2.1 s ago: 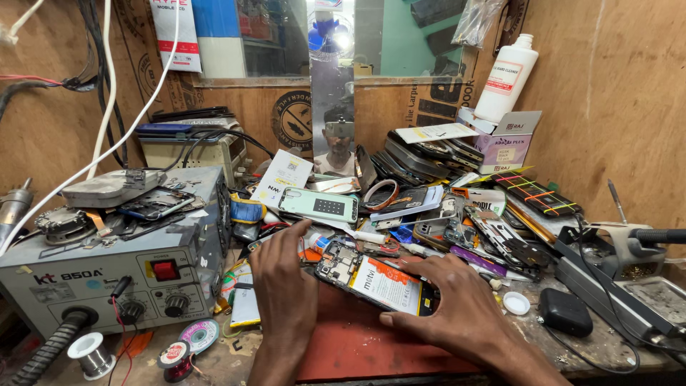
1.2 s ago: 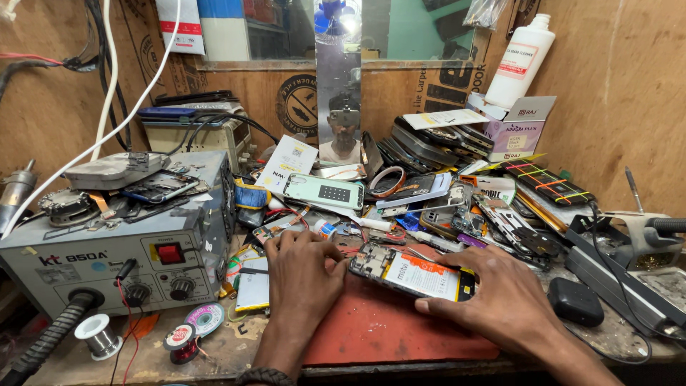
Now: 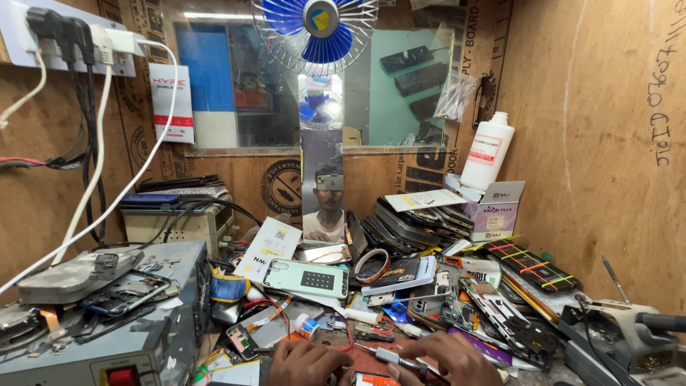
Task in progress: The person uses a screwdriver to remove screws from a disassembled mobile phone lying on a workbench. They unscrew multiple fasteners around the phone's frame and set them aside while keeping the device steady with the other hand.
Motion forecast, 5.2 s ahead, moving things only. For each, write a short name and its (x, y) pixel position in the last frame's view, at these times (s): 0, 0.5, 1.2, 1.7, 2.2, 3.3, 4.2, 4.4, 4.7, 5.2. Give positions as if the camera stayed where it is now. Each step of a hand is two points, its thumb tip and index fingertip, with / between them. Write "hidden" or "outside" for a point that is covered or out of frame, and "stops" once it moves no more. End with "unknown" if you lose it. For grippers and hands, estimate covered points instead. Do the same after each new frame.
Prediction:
opened phone with white and orange battery: (375, 381) (383, 385) outside outside outside outside stops
grey precision screwdriver: (391, 357) (391, 357) (409, 306) (439, 347) (468, 350) (468, 348) (456, 355) (456, 355) (455, 354) (455, 349)
left hand: (349, 372)/(344, 363) (346, 377)/(343, 367) outside/(365, 375) outside/(369, 383) outside outside outside stops
right hand: (389, 366)/(402, 348) (378, 330)/(395, 327) (414, 312)/(415, 302) (445, 345)/(434, 333) (466, 354)/(459, 333) (466, 350)/(478, 306) (453, 360)/(459, 305) (453, 361)/(461, 306) (448, 365)/(457, 307) (437, 359)/(452, 311)

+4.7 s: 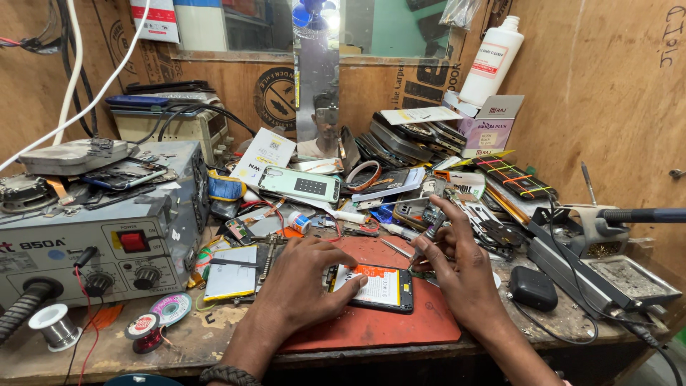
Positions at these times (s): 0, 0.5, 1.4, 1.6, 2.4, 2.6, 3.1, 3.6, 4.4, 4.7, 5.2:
grey precision screwdriver: (427, 237) (427, 234) (417, 242) (416, 240) (416, 242) (416, 243) (417, 240) (414, 242) (420, 240) (415, 240) (422, 237)
left hand: (358, 282)/(350, 266) (355, 283)/(349, 268) (354, 288)/(348, 267) (360, 296)/(347, 271) (271, 221)/(283, 219) (281, 245)/(292, 233) (284, 262)/(292, 252) (357, 307)/(333, 240) (360, 313)/(333, 253) (359, 313)/(333, 256) (358, 313)/(331, 260)
right hand: (420, 244)/(433, 198) (411, 240)/(428, 201) (398, 255)/(409, 209) (402, 249)/(412, 204) (407, 246)/(417, 202) (406, 247)/(416, 203) (408, 244)/(419, 200) (407, 243)/(417, 200) (413, 243)/(424, 199) (408, 245)/(415, 199) (416, 241)/(426, 198)

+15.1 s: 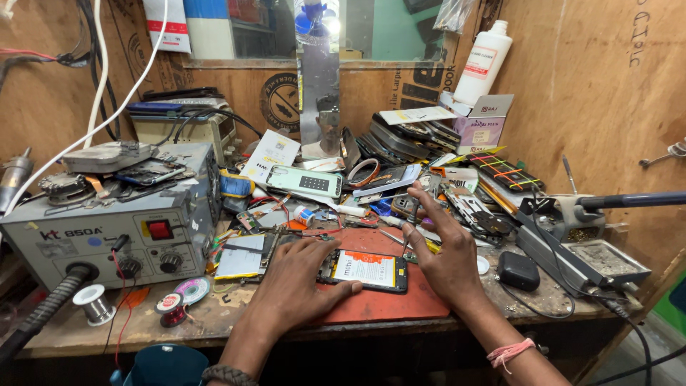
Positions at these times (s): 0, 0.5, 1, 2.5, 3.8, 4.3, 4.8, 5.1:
right hand: (404, 229)/(414, 185) (410, 225)/(415, 188) (415, 226)/(412, 186) (413, 226)/(414, 186) (404, 231)/(415, 188) (404, 228)/(414, 186) (418, 226)/(418, 185) (410, 227)/(416, 186)

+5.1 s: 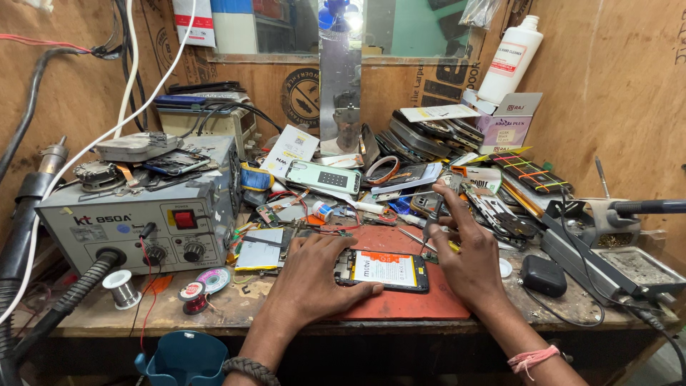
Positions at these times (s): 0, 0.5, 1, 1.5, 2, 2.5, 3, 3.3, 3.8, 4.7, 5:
grey precision screwdriver: (431, 223) (433, 224) (433, 227) (435, 226) (432, 225) (432, 223) (432, 224) (432, 224) (432, 224) (450, 221) (416, 234)
left hand: (378, 293)/(348, 245) (350, 245)/(340, 226) (319, 250)/(326, 217) (317, 252)/(329, 219) (323, 251)/(337, 222) (336, 254)/(342, 231) (342, 254)/(343, 235) (344, 254)/(344, 234) (345, 254)/(344, 233) (346, 255)/(346, 233) (353, 263)/(348, 242)
right hand: (432, 226)/(439, 184) (448, 223)/(446, 183) (441, 232)/(443, 188) (449, 223)/(445, 185) (441, 227)/(443, 184) (434, 227)/(443, 187) (449, 227)/(445, 184) (449, 227)/(446, 184) (432, 226)/(443, 189) (447, 221)/(466, 192) (428, 231)/(426, 228)

